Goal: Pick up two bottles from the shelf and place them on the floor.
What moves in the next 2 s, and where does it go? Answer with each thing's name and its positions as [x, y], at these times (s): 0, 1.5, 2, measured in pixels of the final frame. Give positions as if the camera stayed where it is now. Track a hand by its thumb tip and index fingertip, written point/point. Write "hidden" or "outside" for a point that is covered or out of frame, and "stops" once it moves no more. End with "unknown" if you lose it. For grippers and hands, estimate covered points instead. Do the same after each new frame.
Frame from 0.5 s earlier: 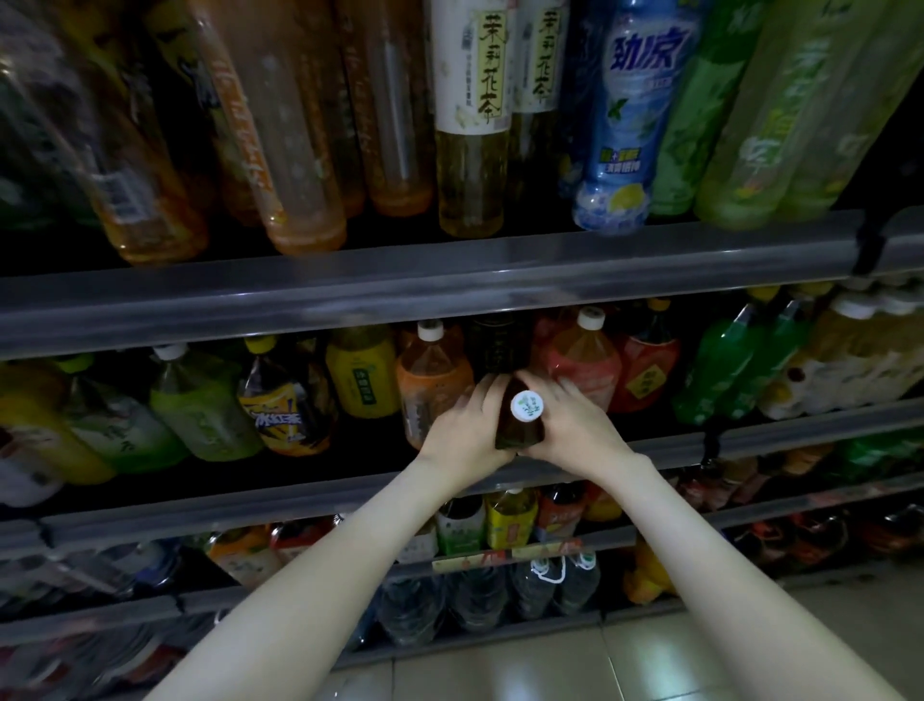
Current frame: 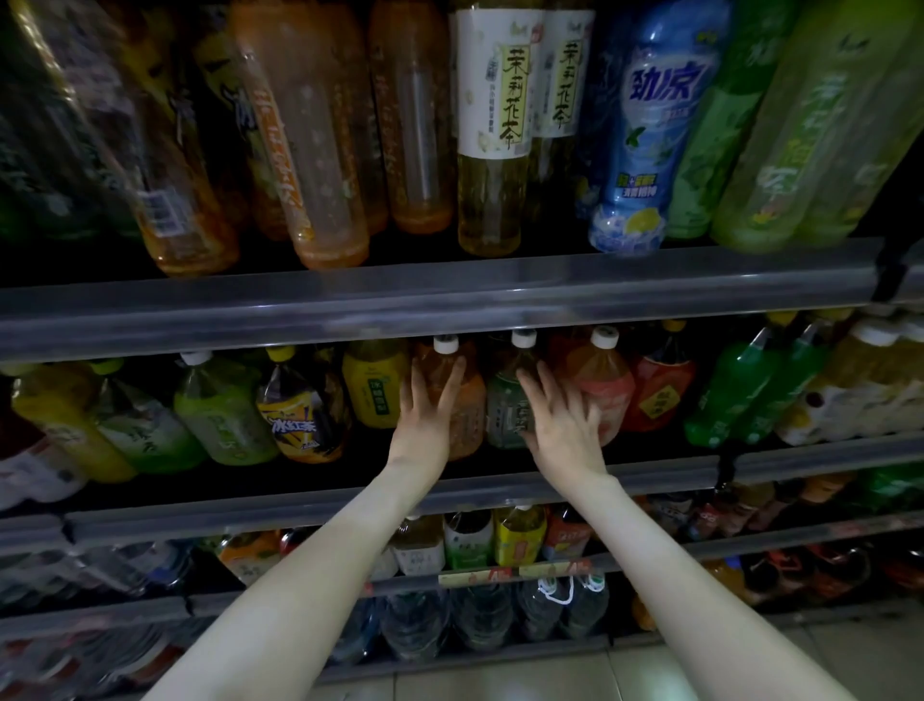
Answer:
red-labeled bottle with yellow cap: [661, 386] [678, 403] [665, 384]
left hand: [434, 422]/[450, 356] [564, 409]/[616, 355] [556, 434]/[594, 377]
right hand: [529, 447]/[525, 374] [655, 437]/[668, 386] [662, 396]/[655, 334]

